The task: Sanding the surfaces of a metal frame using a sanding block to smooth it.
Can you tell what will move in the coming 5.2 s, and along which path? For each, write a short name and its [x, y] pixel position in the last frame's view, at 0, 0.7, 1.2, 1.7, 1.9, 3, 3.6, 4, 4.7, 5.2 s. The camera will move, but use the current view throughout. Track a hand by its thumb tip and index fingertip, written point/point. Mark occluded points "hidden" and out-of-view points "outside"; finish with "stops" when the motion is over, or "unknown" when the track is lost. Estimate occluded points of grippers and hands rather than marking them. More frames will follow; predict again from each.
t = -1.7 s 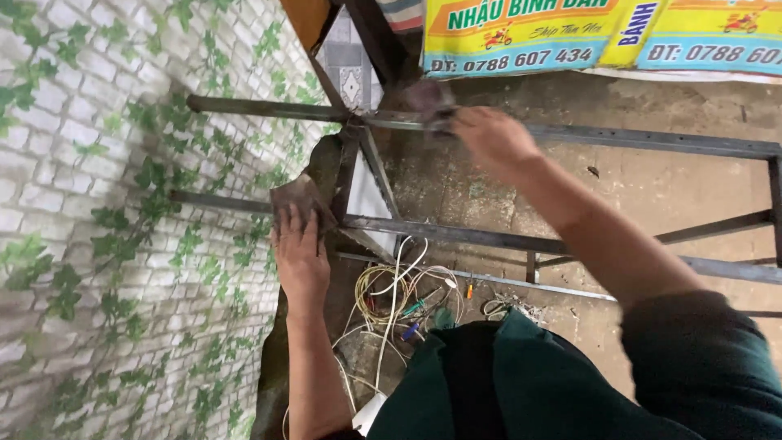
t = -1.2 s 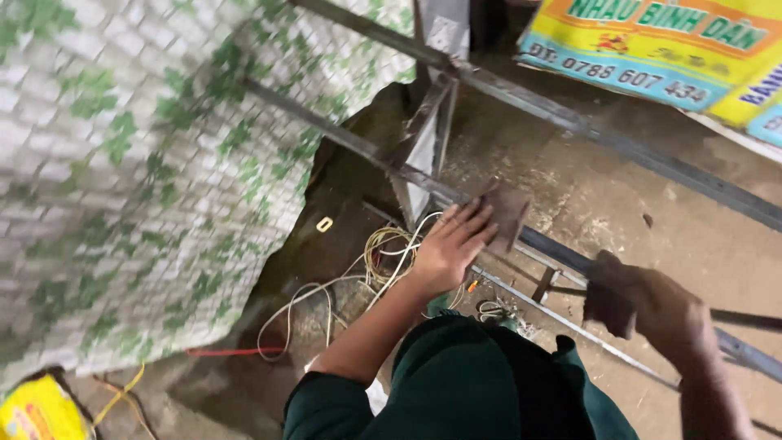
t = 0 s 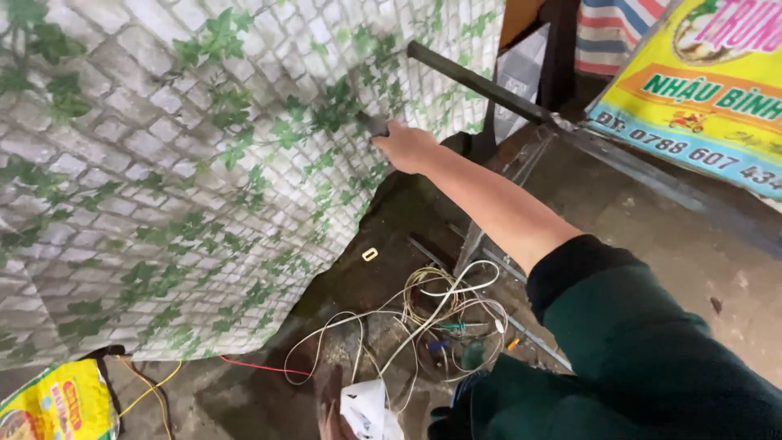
brown sandpaper piece: [328, 385] [415, 268] [543, 234] [539, 230] [542, 230] [535, 233] [547, 234] [541, 236] [571, 250] [572, 256]
dirty grey-pink rag: [375, 125] [550, 238] [653, 316] [535, 138] [504, 116] [616, 153] [707, 202] [712, 208] [681, 186] outside
left hand: [346, 411]/[341, 392] [410, 299]/[412, 276] [523, 269]/[540, 249] [541, 253]/[546, 240] [535, 273]/[546, 240] [541, 262]/[548, 234] [553, 272]/[563, 239] [538, 278]/[558, 243] [573, 296]/[602, 263] [544, 293]/[597, 268]
right hand: [397, 151]/[373, 142] [568, 268]/[555, 228] [666, 337]/[658, 307] [558, 143]/[561, 117] [491, 107]/[502, 82] [626, 172]/[634, 152] [710, 225]/[717, 190] [719, 225]/[731, 201] [684, 210]/[687, 186] outside

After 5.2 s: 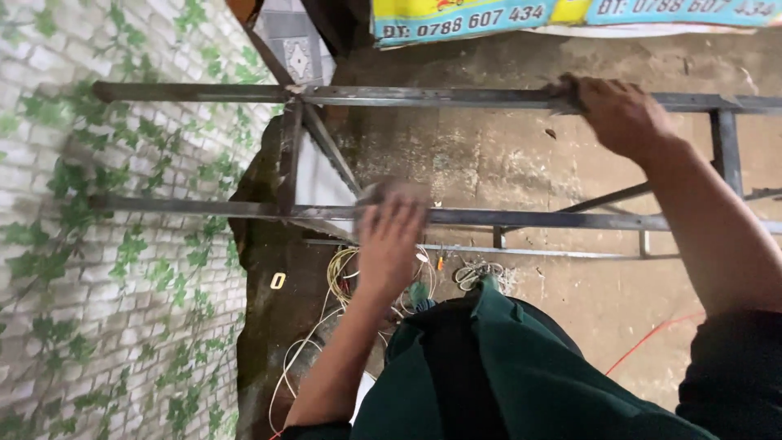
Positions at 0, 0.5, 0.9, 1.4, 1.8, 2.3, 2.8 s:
brown sandpaper piece: [395, 203] [360, 208] [418, 217] [404, 199] [494, 212] [580, 211] [621, 213]
dirty grey-pink rag: [566, 94] [574, 196] [548, 213] [768, 220] outside outside outside
left hand: [394, 249]/[418, 201] [380, 253]/[381, 210] [428, 250]/[430, 227] [434, 232]/[431, 203] [513, 255]/[523, 219] [601, 250]/[611, 219] [630, 240]/[659, 214]
right hand: [587, 104]/[576, 91] [601, 215]/[586, 182] [567, 247]/[560, 220] [776, 242]/outside outside outside outside

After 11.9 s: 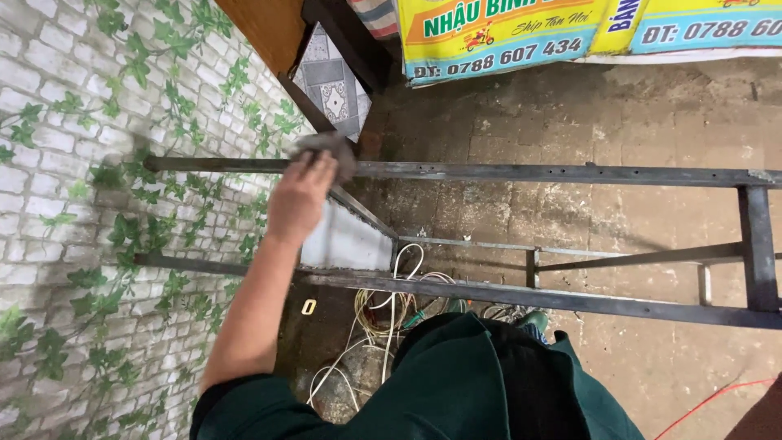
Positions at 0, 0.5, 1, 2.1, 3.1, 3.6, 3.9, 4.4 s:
brown sandpaper piece: [328, 155] [349, 158] [423, 165] [413, 173] [728, 175] [737, 178] [700, 207] hidden
left hand: [322, 184]/[337, 166] [345, 185]/[361, 166] [431, 215]/[433, 177] [432, 207]/[412, 153] [739, 205]/[713, 166] [745, 196]/[760, 156] [746, 189]/[748, 177] [737, 183]/[737, 178]

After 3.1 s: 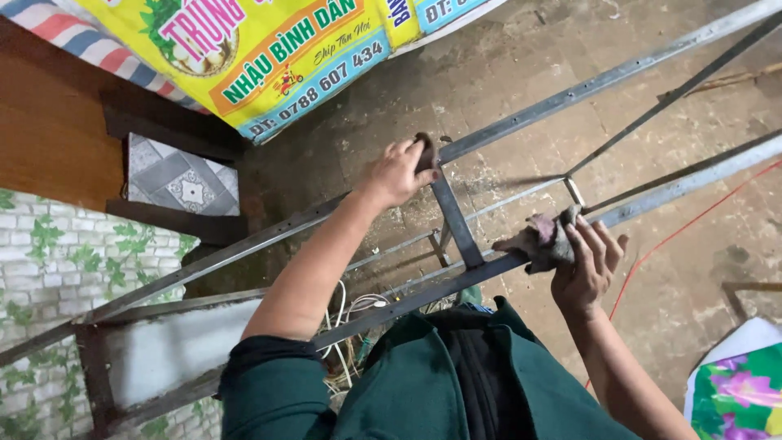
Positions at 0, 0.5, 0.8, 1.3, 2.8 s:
brown sandpaper piece: [425, 153] [423, 156] [418, 187] hidden [420, 245]
dirty grey-pink rag: [545, 240] [545, 242] [545, 245] [543, 245] [482, 250]
left hand: [437, 176]/[420, 147] [435, 168]/[429, 132] [438, 159]/[439, 148] [425, 160]/[428, 154] [433, 275]/[446, 256]
right hand: [558, 256]/[566, 226] [569, 253]/[563, 230] [572, 259]/[564, 232] [568, 258]/[565, 233] [504, 273]/[483, 255]

